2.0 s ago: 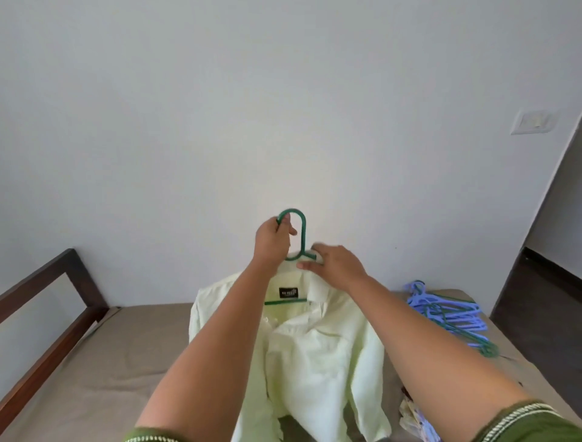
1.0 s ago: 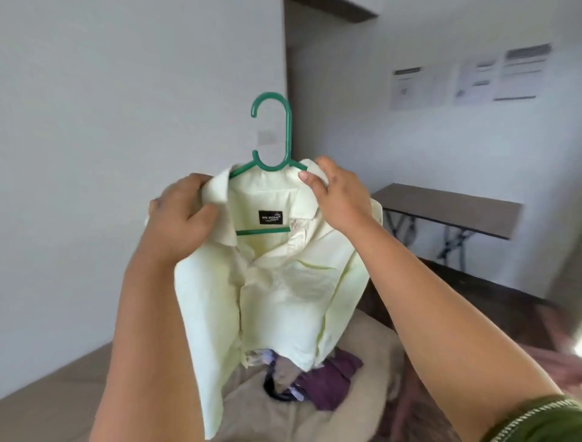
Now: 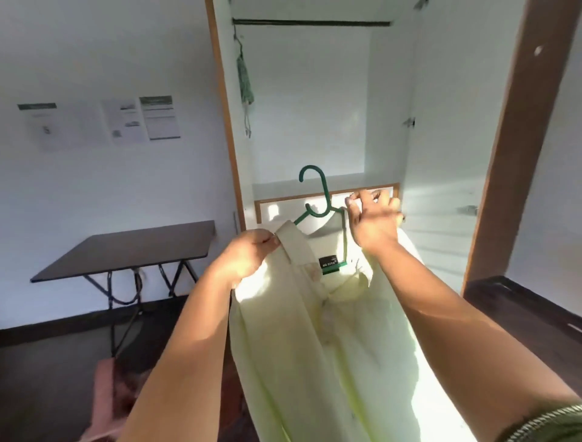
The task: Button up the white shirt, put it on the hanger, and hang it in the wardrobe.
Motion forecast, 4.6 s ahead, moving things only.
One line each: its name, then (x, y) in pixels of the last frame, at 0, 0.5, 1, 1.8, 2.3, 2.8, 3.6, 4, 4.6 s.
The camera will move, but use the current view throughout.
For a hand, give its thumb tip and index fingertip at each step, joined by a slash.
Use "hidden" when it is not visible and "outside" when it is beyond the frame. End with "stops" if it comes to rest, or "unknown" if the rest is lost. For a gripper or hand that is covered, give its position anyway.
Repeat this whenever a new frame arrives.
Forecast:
white collared shirt: (327, 346) (324, 238) (325, 176) (283, 124) (271, 108) (261, 95) (252, 98) (265, 100) (283, 111)
green plastic hanger: (320, 221) (332, 160) (319, 129) (282, 74) (270, 45) (262, 44) (250, 43) (252, 48) (252, 48)
left hand: (277, 241)/(272, 257) (307, 166)/(308, 176) (307, 132)/(307, 140) (277, 77)/(279, 78) (275, 61)/(277, 64) (260, 46)/(262, 50) (246, 50)/(244, 51) (249, 78)/(245, 77) (264, 130)/(258, 121)
right hand: (350, 198)/(355, 201) (343, 184)/(355, 167) (331, 139)/(334, 136) (275, 87)/(278, 82) (272, 62)/(268, 59) (261, 50)/(256, 49) (245, 66)/(251, 53) (247, 99)/(252, 79) (262, 133)/(262, 123)

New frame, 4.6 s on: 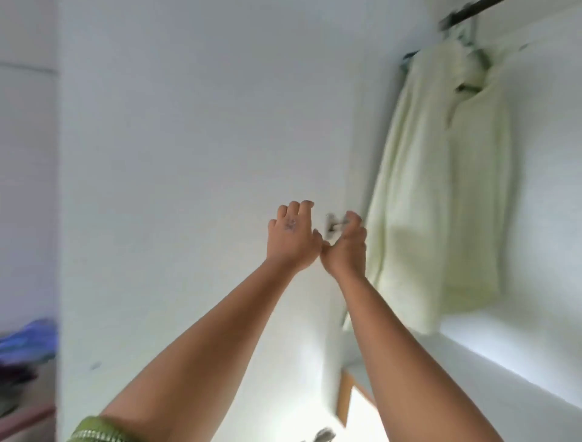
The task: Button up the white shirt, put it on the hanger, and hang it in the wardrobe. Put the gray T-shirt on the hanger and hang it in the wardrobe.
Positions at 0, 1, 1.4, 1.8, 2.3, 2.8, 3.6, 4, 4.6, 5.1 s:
right hand: (317, 235)/(346, 213) outside outside outside outside outside outside outside outside outside

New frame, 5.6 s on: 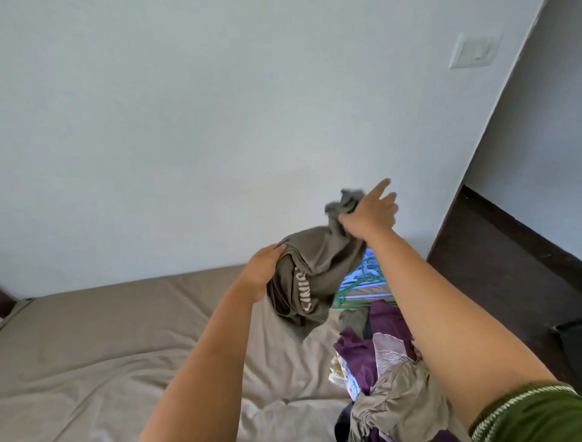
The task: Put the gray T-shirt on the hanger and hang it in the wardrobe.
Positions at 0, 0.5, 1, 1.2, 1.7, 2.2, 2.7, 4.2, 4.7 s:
gray printed T-shirt: (309, 269) (296, 321) (353, 329) (354, 326) (347, 324) (349, 317) (346, 336) (333, 320) (316, 323)
green plastic hanger: (366, 284) (366, 284) (366, 284) (366, 284) (372, 289) (383, 250) (378, 221) (316, 250) (308, 242)
left hand: (286, 246)/(295, 252) (302, 276)/(300, 257) (334, 279)/(339, 286) (337, 282)/(341, 289) (327, 295)/(331, 304) (332, 272)/(338, 278) (323, 256)/(330, 263) (243, 247)/(245, 252) (278, 216)/(254, 217)
right hand: (339, 210)/(383, 184) (315, 264)/(332, 270) (366, 281)/(371, 286) (376, 285)/(381, 275) (378, 285)/(380, 274) (399, 246)/(398, 259) (407, 218)/(387, 240) (311, 247)/(327, 253) (311, 249)/(313, 248)

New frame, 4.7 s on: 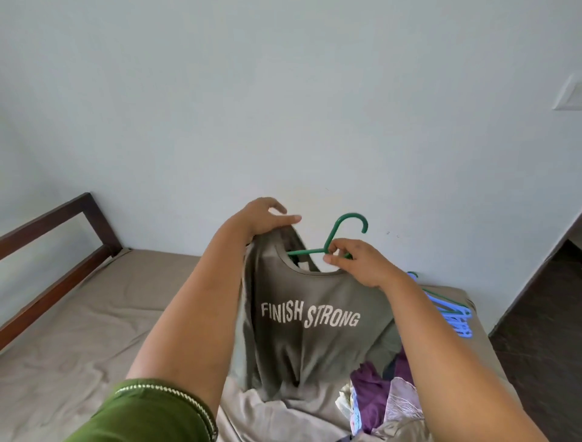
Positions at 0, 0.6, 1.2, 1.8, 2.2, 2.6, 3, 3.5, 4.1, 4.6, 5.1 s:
gray printed T-shirt: (309, 324) (324, 314) (319, 308) (327, 312) (318, 313) (312, 315) (312, 304) (311, 304) (309, 295) (292, 343) outside
green plastic hanger: (329, 254) (348, 226) (358, 234) (360, 227) (342, 227) (328, 228) (310, 216) (309, 210) (308, 205) (315, 221) hidden
left hand: (301, 222)/(285, 219) (269, 266)/(252, 243) (218, 195)/(226, 199) (251, 244)/(260, 242) (297, 226)/(292, 226) (287, 229)/(283, 237) (272, 224)/(269, 233) (270, 217)/(267, 227) (265, 213)/(263, 222) (268, 252)/(247, 221) (356, 394)/(355, 389)
right hand: (324, 259)/(328, 259) (342, 224)/(346, 231) (354, 235)/(356, 235) (356, 227)/(360, 236) (338, 227)/(341, 233) (368, 246)/(373, 221) (373, 231)/(371, 229) (368, 237)/(379, 236) (377, 195)/(368, 207) (380, 240)/(393, 256) unknown

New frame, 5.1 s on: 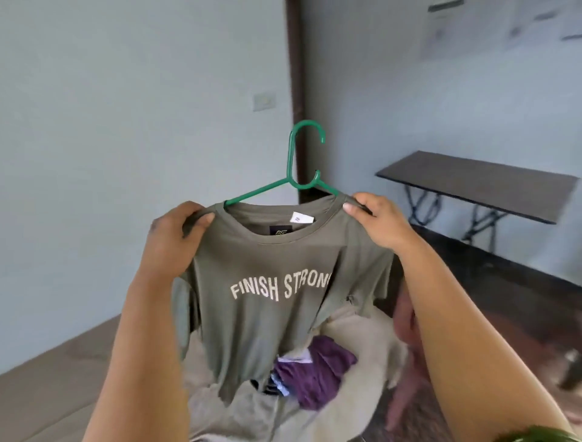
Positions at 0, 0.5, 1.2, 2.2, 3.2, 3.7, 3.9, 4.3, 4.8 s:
gray printed T-shirt: (273, 292) (546, 370) outside outside outside outside outside outside outside
green plastic hanger: (300, 188) outside outside outside outside outside outside outside hidden
left hand: (208, 215)/(208, 219) (520, 249)/(502, 262) outside outside outside outside outside outside outside
right hand: (343, 204)/(346, 214) outside unknown

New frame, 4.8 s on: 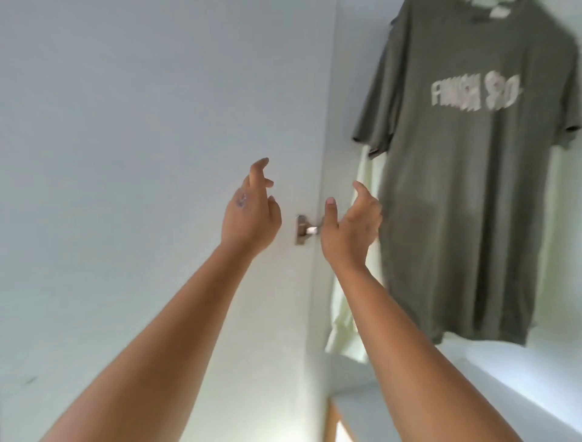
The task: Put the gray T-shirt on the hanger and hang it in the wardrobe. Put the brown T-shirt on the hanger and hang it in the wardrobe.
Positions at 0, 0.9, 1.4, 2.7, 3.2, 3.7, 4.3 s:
right hand: (333, 199)/(358, 183) outside outside outside outside outside outside

